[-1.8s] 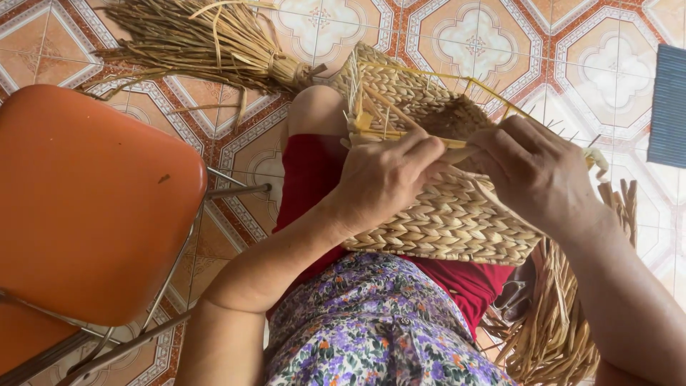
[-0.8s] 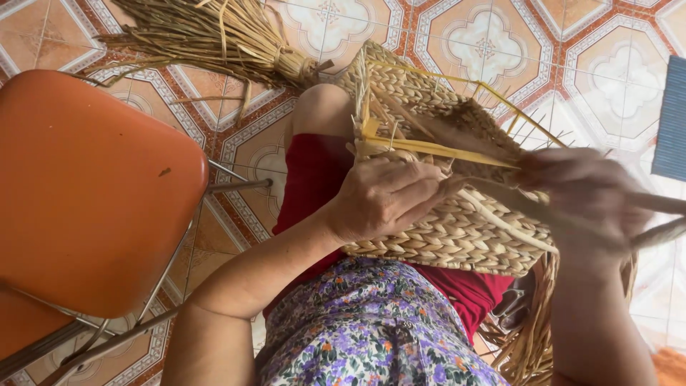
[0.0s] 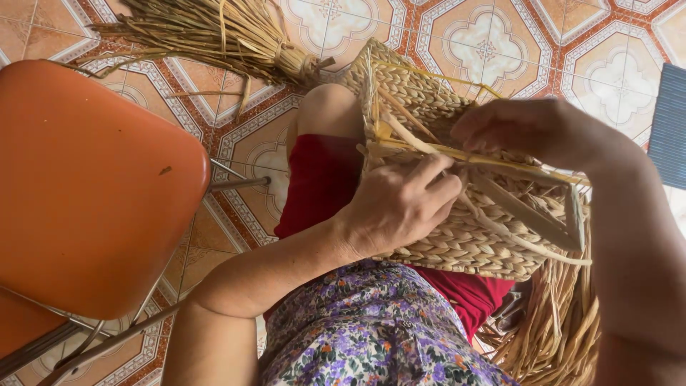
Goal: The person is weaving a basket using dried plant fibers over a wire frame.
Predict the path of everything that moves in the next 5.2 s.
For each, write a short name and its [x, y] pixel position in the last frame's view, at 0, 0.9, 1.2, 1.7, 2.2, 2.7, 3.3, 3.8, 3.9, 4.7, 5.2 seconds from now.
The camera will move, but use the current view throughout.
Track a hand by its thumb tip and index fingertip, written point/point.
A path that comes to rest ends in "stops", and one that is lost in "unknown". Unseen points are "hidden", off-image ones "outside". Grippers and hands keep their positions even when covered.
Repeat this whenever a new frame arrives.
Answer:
woven basket with wire frame: [461, 188] [469, 192] [465, 200] [458, 207] [469, 200] [473, 192] [471, 192] [462, 194] [461, 190] [454, 196] [469, 172]
long dried fiber strand: [547, 225] [480, 140] [458, 139] [481, 119] [505, 127] [472, 152] [498, 167] [481, 167] [483, 167] [506, 178] hidden
left hand: [454, 197]/[447, 189] [449, 213]/[438, 188] [452, 222]/[434, 187] [451, 231]/[433, 193] [449, 193]/[437, 173] [458, 186]/[447, 161] [450, 158]/[444, 137] [431, 164]/[429, 155] [432, 157]/[435, 145] [388, 202]/[369, 157] [459, 299]/[486, 293]
right hand: [479, 146]/[459, 130] [425, 108]/[425, 109] [449, 96]/[449, 94] [519, 70]/[527, 64] [532, 86]/[520, 73] [470, 141]/[456, 142] [526, 164]/[509, 159] [502, 177]/[505, 163] [506, 178]/[506, 165] [535, 184]/[538, 178] [617, 230]/[629, 228]

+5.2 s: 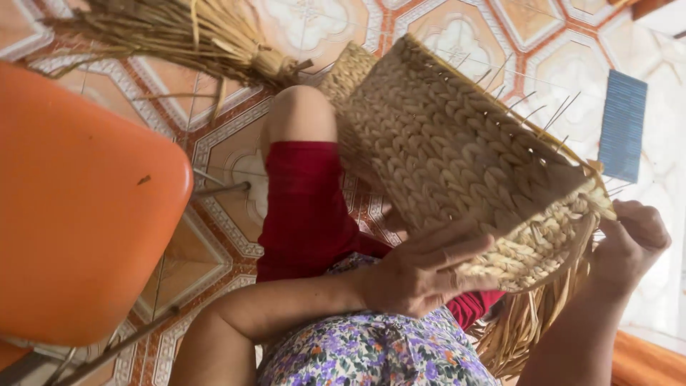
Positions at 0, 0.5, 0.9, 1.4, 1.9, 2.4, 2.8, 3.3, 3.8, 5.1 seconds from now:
woven basket with wire frame: [466, 166] [484, 183] [488, 186] [483, 193] [463, 221] [456, 220] [454, 216] [474, 209] [479, 196] [476, 193]
long dried fiber strand: hidden hidden hidden hidden hidden hidden hidden [560, 201] [580, 173] [566, 222]
left hand: [462, 291]/[491, 285] [486, 350]/[528, 353] [492, 350]/[537, 353] [514, 224]/[550, 169] [500, 218]/[475, 201] [532, 208]/[519, 198] [568, 163]/[524, 192] [471, 145]/[436, 161] [405, 90]/[400, 105] [438, 199]/[438, 207]
right hand: [603, 222]/[614, 220] [640, 226]/[635, 242] [643, 226]/[645, 237] [629, 219]/[642, 225] [609, 220]/[614, 220] [608, 209]/[615, 210] [600, 212]/[609, 214] [584, 203]/[600, 214] [497, 208]/[512, 208] [620, 268]/[569, 214]

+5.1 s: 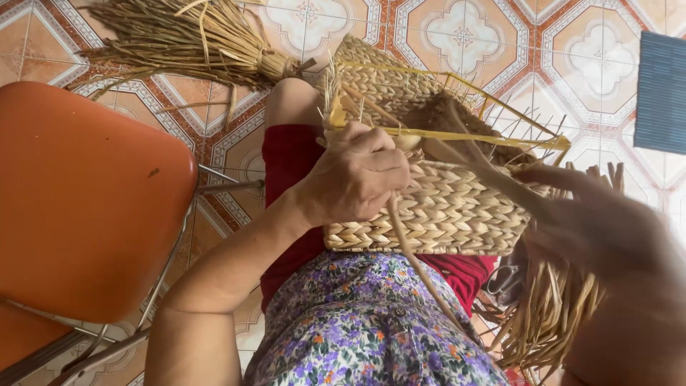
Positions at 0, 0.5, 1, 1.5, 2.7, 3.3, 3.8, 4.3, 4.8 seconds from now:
long dried fiber strand: [504, 184] [489, 178] [477, 174] [468, 170] [379, 101] [429, 153] [376, 108] hidden hidden
long dried fiber strand: [418, 268] [434, 237] [434, 237] [434, 237] [434, 237] [434, 237] [434, 237] hidden hidden
left hand: [399, 181]/[398, 188] [427, 158]/[404, 136] [419, 150]/[411, 137] [421, 130]/[413, 136] [332, 41]/[323, 37] [396, 122]/[398, 122] [346, 92]/[343, 89] [426, 114]/[420, 129] [431, 147]/[424, 141]

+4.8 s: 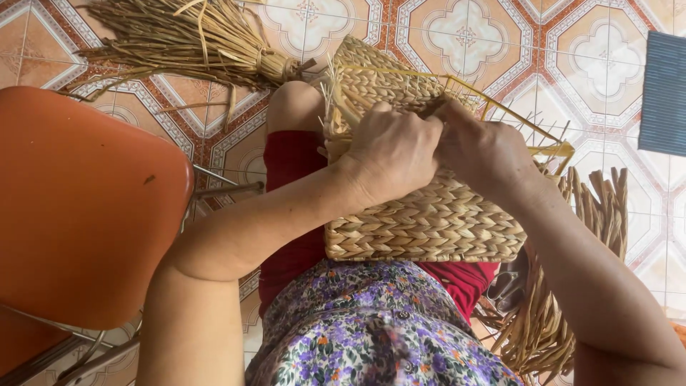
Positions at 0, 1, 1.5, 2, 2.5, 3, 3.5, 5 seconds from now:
woven basket with wire frame: [439, 180] [430, 175] [423, 174] [434, 173] [427, 171] [434, 172] stops
long dried fiber strand: hidden hidden [443, 96] [436, 116] [407, 110] [418, 140] [407, 144] [397, 241]
left hand: [426, 153]/[419, 146] [392, 175]/[401, 144] [395, 174]/[403, 141] [401, 173]/[404, 154] [398, 174]/[403, 156] [397, 177]/[403, 155] [396, 170]/[397, 155] [419, 145]/[415, 140]
right hand: [437, 152]/[446, 119] [384, 110]/[374, 74] outside/[488, 22] [453, 118]/[437, 108] [431, 117]/[415, 105] [426, 143]/[404, 138] [409, 146]/[396, 141] [417, 151]/[418, 121]

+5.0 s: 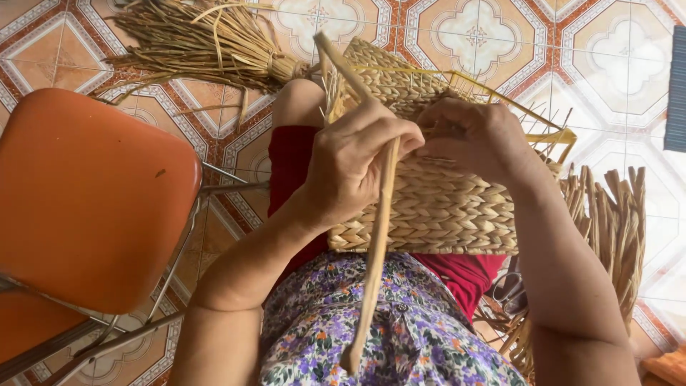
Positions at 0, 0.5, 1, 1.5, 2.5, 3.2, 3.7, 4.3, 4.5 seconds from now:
long dried fiber strand: [381, 225] [494, 126] [454, 168] [435, 162] hidden [366, 110] [365, 110] hidden hidden
left hand: [421, 144]/[416, 139] [394, 162]/[373, 108] [403, 154]/[399, 146] [390, 158]/[393, 149] [383, 144]/[401, 143] [323, 57]/[319, 56] [321, 68]/[324, 67] [395, 135]/[393, 126] [397, 128]/[396, 123]
right hand: [422, 151]/[424, 122] [511, 127]/[505, 124] [469, 180]/[469, 172] [426, 198]/[415, 169] [405, 176]/[415, 159] [423, 156]/[426, 127] [399, 139]/[401, 131] [410, 123]/[416, 123] [414, 124]/[421, 123]

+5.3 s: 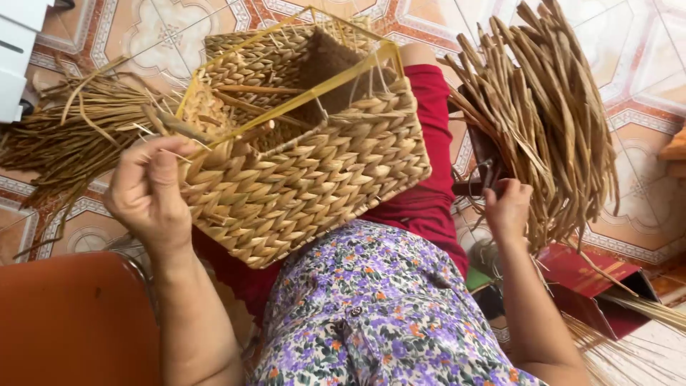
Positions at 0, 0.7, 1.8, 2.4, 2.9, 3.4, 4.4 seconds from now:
woven basket with wire frame: [300, 145] [295, 139] [285, 144] [286, 151] [286, 151] [276, 153] [282, 147]
metal scissors: [479, 182] [493, 180] [294, 167] [324, 150] [273, 107] [232, 114] [224, 229]
left hand: [174, 150]/[182, 151] [196, 224]/[190, 216] [204, 147]/[193, 146] [55, 143]/[71, 133] [109, 164]/[111, 153] [151, 143]/[151, 142] [165, 181]/[166, 160]
right hand: [489, 189]/[503, 183] [498, 169]/[494, 156] [331, 191]/[301, 151] [343, 172]/[328, 136] [316, 140]/[276, 83] [265, 130]/[230, 103] [260, 230]/[194, 208]

